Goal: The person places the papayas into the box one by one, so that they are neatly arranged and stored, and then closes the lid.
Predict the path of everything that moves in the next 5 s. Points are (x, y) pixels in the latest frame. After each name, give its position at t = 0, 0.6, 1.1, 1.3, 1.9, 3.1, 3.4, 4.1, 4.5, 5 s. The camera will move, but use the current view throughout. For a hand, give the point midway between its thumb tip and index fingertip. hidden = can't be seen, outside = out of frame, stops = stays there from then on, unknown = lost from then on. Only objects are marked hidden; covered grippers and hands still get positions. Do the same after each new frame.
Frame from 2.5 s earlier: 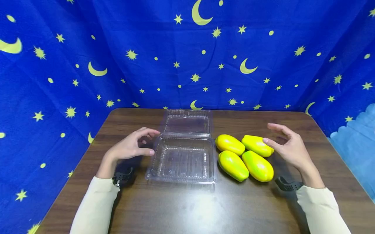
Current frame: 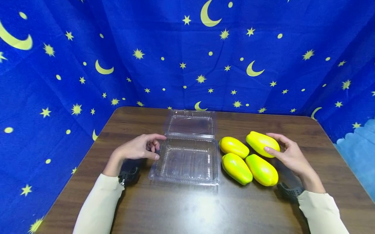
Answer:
yellow papaya: (262, 144) (258, 140) (246, 136) (240, 137) (216, 143) (182, 162) (178, 165) stops
right hand: (264, 141) (261, 139) (248, 137) (242, 138) (217, 144) (180, 162) (176, 165) (173, 165) stops

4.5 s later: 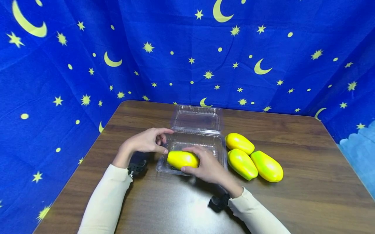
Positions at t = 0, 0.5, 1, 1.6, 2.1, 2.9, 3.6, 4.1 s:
right hand: (180, 159) (181, 159) (181, 158) (182, 157) (192, 149) (233, 137) (264, 133) (271, 140)

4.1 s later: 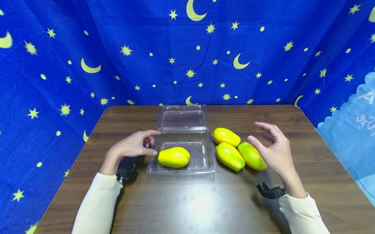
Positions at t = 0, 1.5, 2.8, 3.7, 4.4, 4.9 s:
right hand: (251, 131) (255, 145) (248, 152) (248, 154) (250, 154) (253, 150)

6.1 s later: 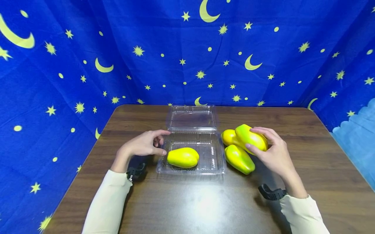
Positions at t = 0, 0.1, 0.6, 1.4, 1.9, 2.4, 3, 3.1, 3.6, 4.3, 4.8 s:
yellow papaya with green patch: (251, 139) (248, 138) (236, 133) (218, 130) (203, 131) (194, 133) (188, 137) (187, 139) (186, 140) (184, 142) (182, 144)
right hand: (247, 138) (245, 137) (232, 133) (213, 129) (201, 130) (191, 130) (184, 135) (183, 136) (183, 136) (184, 138) (184, 141)

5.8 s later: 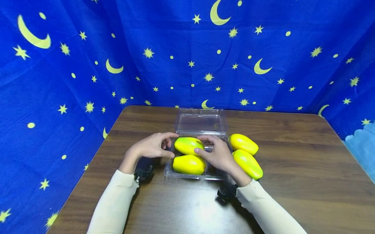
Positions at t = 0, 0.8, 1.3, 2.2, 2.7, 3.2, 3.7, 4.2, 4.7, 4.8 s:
right hand: (195, 144) (210, 139) (224, 137) (244, 140) (249, 145) (249, 150) (250, 154) (247, 158) (246, 160) (246, 160)

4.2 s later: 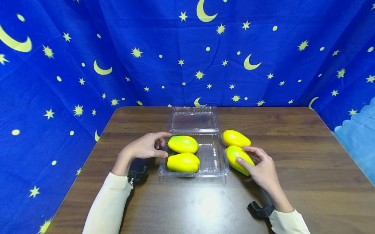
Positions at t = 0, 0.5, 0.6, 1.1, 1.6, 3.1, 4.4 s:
yellow-green papaya: (240, 161) (240, 160) (240, 160) (241, 161) (241, 161) (243, 155) (227, 135)
right hand: (239, 154) (238, 156) (238, 156) (239, 156) (239, 155) (242, 150) (228, 132)

